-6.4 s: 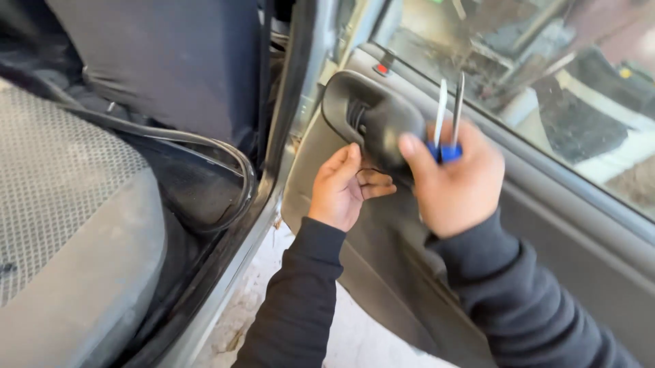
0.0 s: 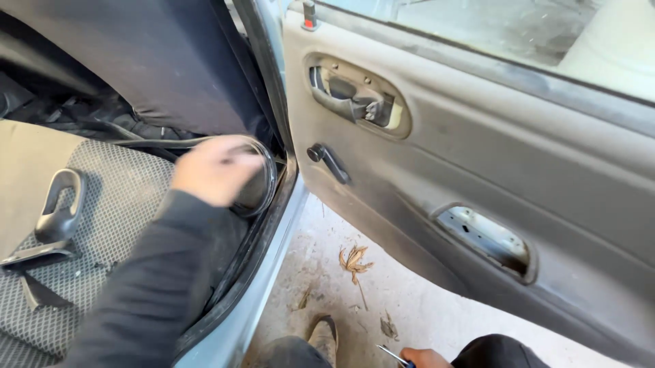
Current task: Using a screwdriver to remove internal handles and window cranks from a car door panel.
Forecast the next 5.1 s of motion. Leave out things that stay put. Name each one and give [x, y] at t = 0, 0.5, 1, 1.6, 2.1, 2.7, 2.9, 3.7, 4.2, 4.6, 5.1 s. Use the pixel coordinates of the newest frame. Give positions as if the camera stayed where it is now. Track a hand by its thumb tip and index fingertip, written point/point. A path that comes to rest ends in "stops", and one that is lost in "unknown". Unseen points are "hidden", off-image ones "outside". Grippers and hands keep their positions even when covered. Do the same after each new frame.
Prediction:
blue flathead screwdriver: [401, 360] hidden hidden [426, 319] [414, 276] [424, 297] [430, 278] [360, 206] [361, 205] [360, 207] [365, 211]
blue Phillips screwdriver: hidden hidden hidden [417, 318] [402, 270] [413, 291] [422, 264] [344, 204] [313, 172] [317, 169] [317, 166]
black window crank: [330, 162] [330, 162] [330, 162] [330, 162] [330, 162] [330, 162] [330, 162] [330, 162] [331, 148] [329, 152] [338, 163]
left hand: [253, 164]/[242, 145] [355, 190]/[325, 180] [333, 188]/[334, 201] [350, 146]/[333, 129] [357, 165]/[344, 159] [430, 253]/[425, 266] [422, 269]/[421, 271] [341, 184]/[350, 187] [334, 160]/[327, 166] [335, 166]/[324, 170] [317, 172]/[308, 142]

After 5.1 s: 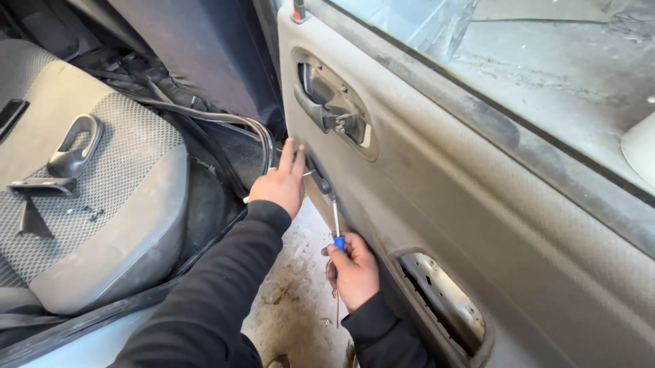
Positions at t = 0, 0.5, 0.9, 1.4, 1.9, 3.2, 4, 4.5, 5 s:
blue flathead screwdriver: [339, 240] [344, 246] [351, 246] [346, 247] [345, 247] [346, 260] [346, 236] [343, 221] [343, 230]
blue Phillips screwdriver: [303, 176] [313, 216] [319, 215] [304, 189] [313, 216] hidden [314, 201] [305, 181] [306, 170]
black window crank: [316, 176] [330, 195] [331, 198] [329, 183] [330, 191] [326, 196] [341, 193] [330, 190] [326, 186]
left hand: [300, 182]/[300, 149] [336, 224]/[330, 230] [336, 222]/[324, 212] [329, 186]/[322, 183] [327, 207]/[324, 214] [317, 216]/[306, 206] [336, 211]/[325, 194] [330, 193]/[319, 164] [326, 183]/[316, 162]
right hand: [332, 247]/[332, 240] [332, 249]/[337, 233] [338, 248]/[343, 235] [332, 250]/[339, 238] [332, 249]/[342, 236] [334, 259]/[344, 248] [341, 246]/[339, 242] [340, 236]/[341, 225] [350, 237]/[346, 237]

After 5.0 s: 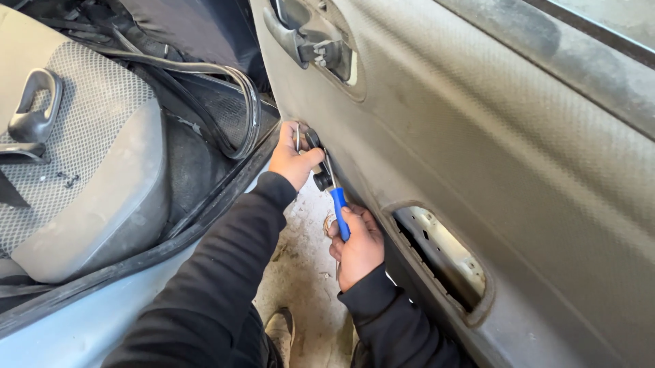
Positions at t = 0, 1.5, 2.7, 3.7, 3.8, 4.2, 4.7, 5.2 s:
blue flathead screwdriver: [339, 204] [340, 201] [320, 201] [323, 194] [320, 197] [308, 189] [305, 214] [304, 213]
blue Phillips screwdriver: [298, 140] [357, 225] [345, 226] [341, 222] [339, 223] [330, 215] [334, 238] [334, 238]
black window crank: [317, 156] [319, 153] [306, 134] [301, 133] [301, 134] [302, 116] [302, 115] [315, 148]
left hand: [321, 154]/[309, 131] [327, 144]/[315, 137] [325, 148]/[302, 132] [311, 142]/[295, 132] [304, 137]/[295, 132] [310, 122]/[297, 105] [313, 118]/[298, 111] [304, 107]/[307, 125]
right hand: [347, 211]/[342, 211] [336, 220]/[339, 217] [321, 222]/[332, 208] [321, 217]/[331, 204] [319, 219]/[330, 204] [310, 211]/[318, 196] [310, 235]/[319, 216] [309, 235]/[318, 217]

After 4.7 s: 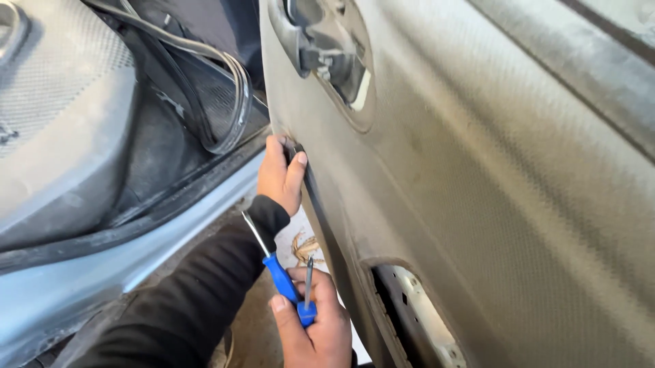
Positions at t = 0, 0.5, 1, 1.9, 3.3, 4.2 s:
blue flathead screwdriver: [276, 270] [277, 268] [271, 262] [267, 261] [292, 247] [309, 149]
blue Phillips screwdriver: [307, 305] [307, 303] [302, 295] [299, 295] [309, 285] [313, 157]
black window crank: [292, 151] [303, 188] [298, 163] [294, 167] [299, 162] [311, 164]
left hand: [303, 157]/[288, 146] [295, 143]/[297, 162] [305, 174]/[294, 150] [309, 160]/[299, 162] [322, 171]/[315, 164] [334, 177]/[308, 172]
right hand: [278, 297]/[294, 274] [278, 296]/[293, 274] [273, 289]/[285, 271] [269, 287]/[281, 269] [293, 273]/[313, 253] [312, 158]/[313, 146]

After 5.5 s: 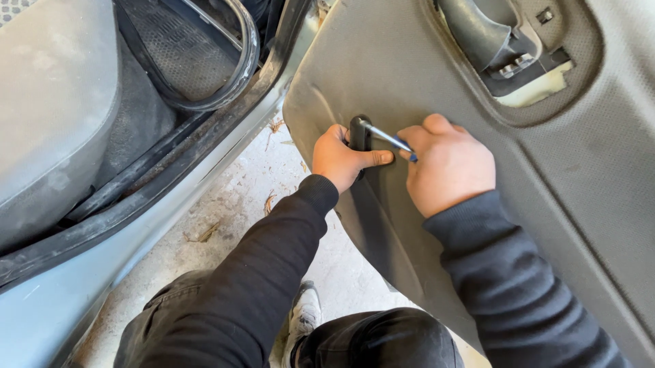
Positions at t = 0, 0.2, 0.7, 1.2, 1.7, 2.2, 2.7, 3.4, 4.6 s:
blue Phillips screwdriver: [403, 148] [407, 145] [410, 146] [408, 142] [381, 120] [366, 114] [380, 112] [378, 101] [376, 101]
black window crank: [359, 140] [360, 139] [360, 139] [360, 138] [358, 132] [361, 126] [364, 128] [367, 124] [366, 115]
left hand: [390, 157]/[352, 146] [391, 156]/[352, 147] [392, 156]/[350, 147] [391, 155]/[349, 146] [388, 153]/[348, 131] [385, 134]/[352, 121] [380, 134]/[360, 120] [396, 117]/[369, 122] [397, 117]/[366, 120]
right hand: [412, 154]/[402, 143] [413, 150]/[406, 134] [415, 154]/[406, 133] [413, 150]/[404, 128] [402, 132]/[406, 127] [395, 113]/[403, 116] [404, 123]/[408, 122] [403, 109]/[412, 109] [406, 114]/[412, 118]

